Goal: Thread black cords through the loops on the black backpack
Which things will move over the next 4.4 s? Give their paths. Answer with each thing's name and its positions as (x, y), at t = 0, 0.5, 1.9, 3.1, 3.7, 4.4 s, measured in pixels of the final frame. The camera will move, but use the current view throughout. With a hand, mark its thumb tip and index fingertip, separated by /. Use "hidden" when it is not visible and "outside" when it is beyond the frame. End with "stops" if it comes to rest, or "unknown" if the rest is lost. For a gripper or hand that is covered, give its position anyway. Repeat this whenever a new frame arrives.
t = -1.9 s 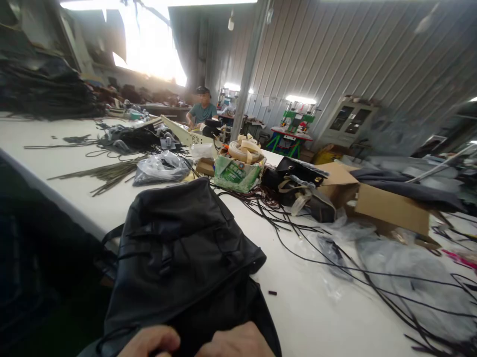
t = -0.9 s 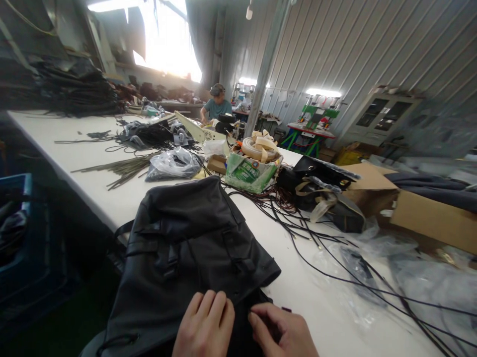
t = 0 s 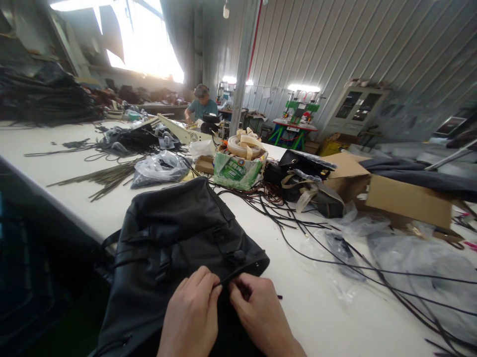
black backpack: (183, 266) (183, 270) (187, 278) (194, 282) (192, 280) (204, 283)
black drawstring cord: (227, 282) (225, 278) (228, 250) (217, 244) (205, 220) (202, 237)
left hand: (214, 281)/(221, 288) (216, 277)/(227, 274) (197, 251)/(194, 256) (227, 238)/(227, 244) (215, 218)/(216, 225) (212, 234)/(214, 237)
right hand: (231, 283)/(237, 302) (229, 279)/(229, 295) (221, 260)/(219, 263) (211, 251)/(205, 277) (209, 302)/(198, 295) (268, 293)/(265, 283)

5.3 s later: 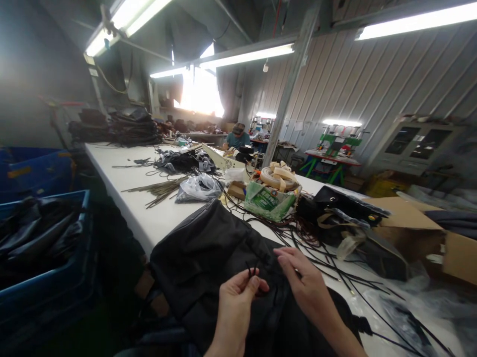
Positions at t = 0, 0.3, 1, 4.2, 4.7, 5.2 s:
black drawstring cord: (252, 274) (266, 278) (271, 283) hidden hidden (238, 264)
small black cord stopper: (297, 273) (270, 271) (284, 278) hidden hidden hidden
left hand: (261, 272)/(261, 270) (278, 286)/(274, 273) (288, 291)/(287, 288) unknown
right hand: (280, 257)/(273, 250) (270, 275)/(261, 275) (279, 281)/(270, 281) unknown

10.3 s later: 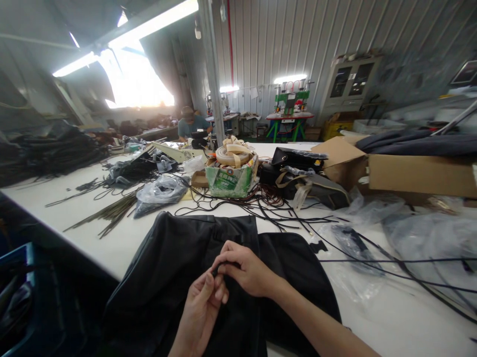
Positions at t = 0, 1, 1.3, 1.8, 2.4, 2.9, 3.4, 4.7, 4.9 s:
black drawstring cord: (227, 266) (231, 258) (224, 268) (219, 279) (227, 277) (225, 263) (216, 253) (222, 261) (223, 263)
small black cord stopper: (215, 272) (209, 270) (200, 274) (204, 277) (191, 280) (180, 281) (193, 282) (213, 263) (213, 264)
left hand: (212, 271)/(221, 275) (207, 272)/(212, 259) (197, 276)/(203, 264) (202, 279)/(209, 268) (189, 283)/(196, 272) (172, 289)/(181, 271) (186, 286)/(197, 271) (216, 268)/(213, 258) (216, 268)/(213, 258)
right hand: (218, 267)/(210, 270) (247, 242)/(237, 241) (235, 278)/(222, 268) (224, 286)/(217, 286) (240, 287)/(233, 280) (240, 255)/(232, 257) (225, 256)/(215, 253) (226, 262)/(223, 263) (226, 263)/(224, 264)

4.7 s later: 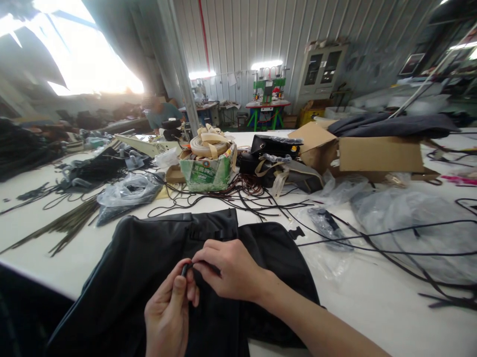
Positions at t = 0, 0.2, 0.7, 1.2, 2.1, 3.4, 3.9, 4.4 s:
black drawstring cord: (195, 266) (196, 267) (193, 271) (195, 270) (192, 271) (201, 272) (195, 279) (190, 270)
small black cord stopper: (185, 270) (186, 270) (186, 272) (189, 272) (188, 273) (190, 274) (178, 278) (181, 275)
left hand: (187, 276)/(187, 262) (187, 276)/(187, 262) (188, 279)/(184, 263) (189, 279)/(187, 264) (188, 280)/(187, 264) (188, 279)/(189, 265) (177, 281)/(182, 268) (178, 279)/(185, 267)
right hand: (199, 266)/(196, 268) (199, 268)/(197, 268) (196, 266)/(194, 267) (196, 267)/(197, 269) (195, 269)/(192, 271) (213, 287)/(205, 286) (216, 293)/(203, 300) (202, 269)/(184, 271)

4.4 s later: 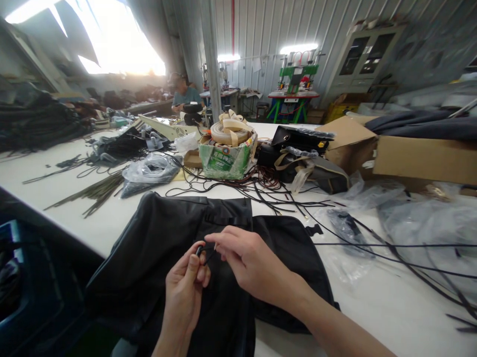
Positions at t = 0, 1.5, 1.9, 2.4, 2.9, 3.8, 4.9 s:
black drawstring cord: (209, 248) (208, 253) (207, 252) (207, 257) (208, 257) (196, 270) (195, 269)
small black cord stopper: (199, 251) (204, 254) (204, 253) (204, 257) (201, 254) (194, 261) (192, 262)
left hand: (197, 254)/(202, 245) (205, 258)/(206, 247) (203, 258)/(204, 245) (202, 260)/(204, 247) (199, 259)/(200, 246) (193, 269)/(195, 254) (174, 270)/(185, 254)
right hand: (221, 249)/(205, 247) (211, 259)/(214, 263) (213, 257)/(209, 262) (209, 257)/(210, 263) (211, 257)/(199, 255) (202, 263)/(199, 265) (204, 265)/(198, 269)

